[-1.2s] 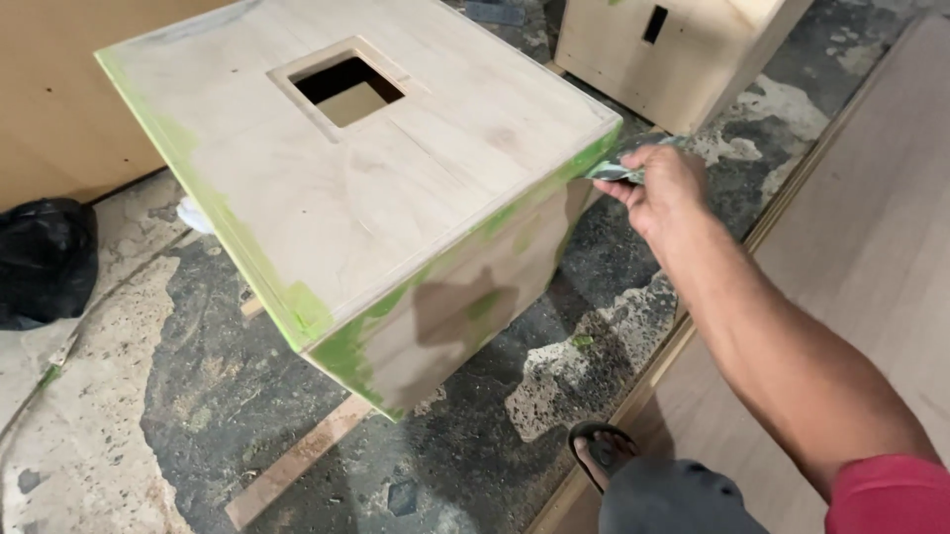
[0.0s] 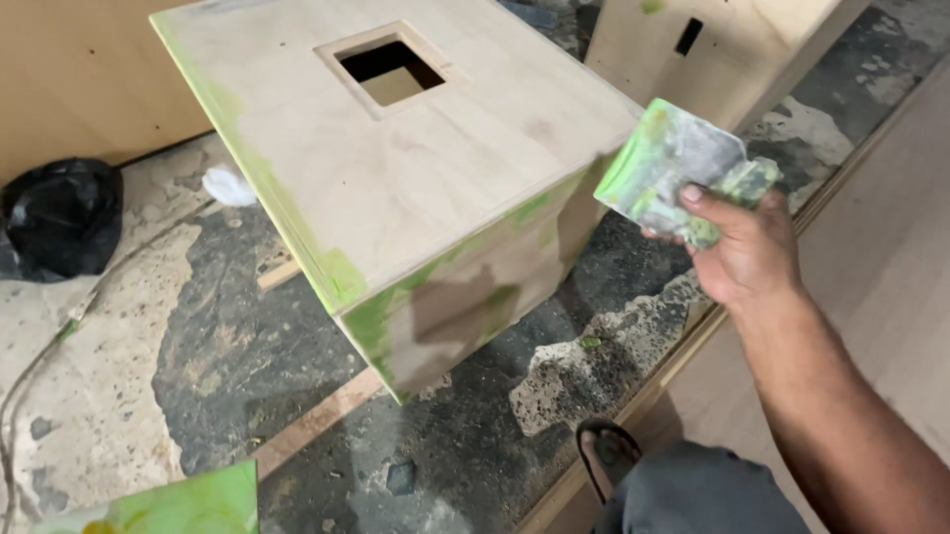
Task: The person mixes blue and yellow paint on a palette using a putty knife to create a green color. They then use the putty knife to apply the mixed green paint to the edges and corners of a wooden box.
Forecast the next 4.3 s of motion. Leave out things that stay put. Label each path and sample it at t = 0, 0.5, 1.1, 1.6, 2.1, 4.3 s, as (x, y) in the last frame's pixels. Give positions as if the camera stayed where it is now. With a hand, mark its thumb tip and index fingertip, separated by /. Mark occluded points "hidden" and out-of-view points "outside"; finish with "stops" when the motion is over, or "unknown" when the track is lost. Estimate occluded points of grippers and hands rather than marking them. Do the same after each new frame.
paint-stained putty knife: (683, 175) (448, 270) (440, 246) (416, 290) (396, 300) (573, 217)
right hand: (684, 190)/(694, 168) (482, 270)/(460, 256) (491, 258)/(452, 242) (479, 287)/(426, 274) (440, 333)/(416, 298) (634, 228)/(582, 212)

